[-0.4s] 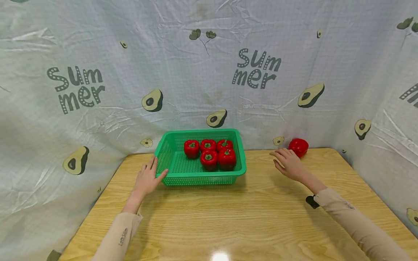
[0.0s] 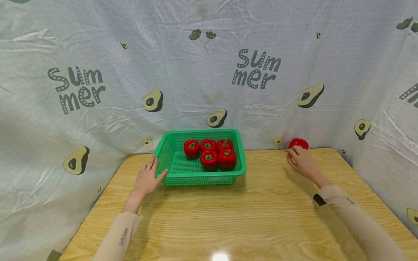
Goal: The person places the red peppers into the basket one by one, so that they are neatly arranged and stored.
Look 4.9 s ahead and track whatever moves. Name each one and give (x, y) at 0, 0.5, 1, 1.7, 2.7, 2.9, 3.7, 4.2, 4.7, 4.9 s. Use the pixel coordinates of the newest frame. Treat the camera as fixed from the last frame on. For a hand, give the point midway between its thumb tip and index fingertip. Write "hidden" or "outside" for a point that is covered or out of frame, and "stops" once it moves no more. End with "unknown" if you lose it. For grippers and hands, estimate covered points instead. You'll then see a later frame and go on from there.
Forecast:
red bell pepper: (298, 147) (298, 147) (298, 147) (297, 148) (295, 150) (294, 151) (293, 152) (293, 154) stops
right hand: (284, 154) (295, 149) (297, 143) (294, 142) (291, 148) (290, 151) (288, 147) (288, 149) (286, 152) (285, 153)

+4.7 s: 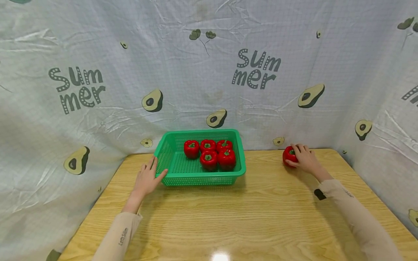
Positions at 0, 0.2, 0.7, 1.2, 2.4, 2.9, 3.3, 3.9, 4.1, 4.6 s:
red bell pepper: (292, 157) (291, 157) (286, 155) (281, 154) (252, 155) (235, 155) (220, 159) (202, 154) (197, 153) (191, 154)
right hand: (286, 153) (285, 153) (281, 153) (274, 152) (243, 152) (225, 151) (211, 156) (193, 152) (189, 152) (182, 152)

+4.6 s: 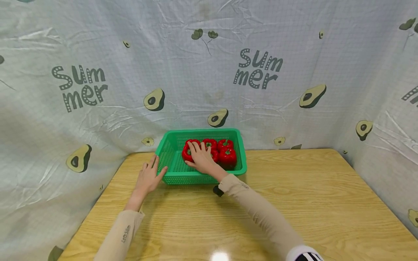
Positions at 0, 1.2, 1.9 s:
right hand: (184, 151) (183, 159) (183, 160)

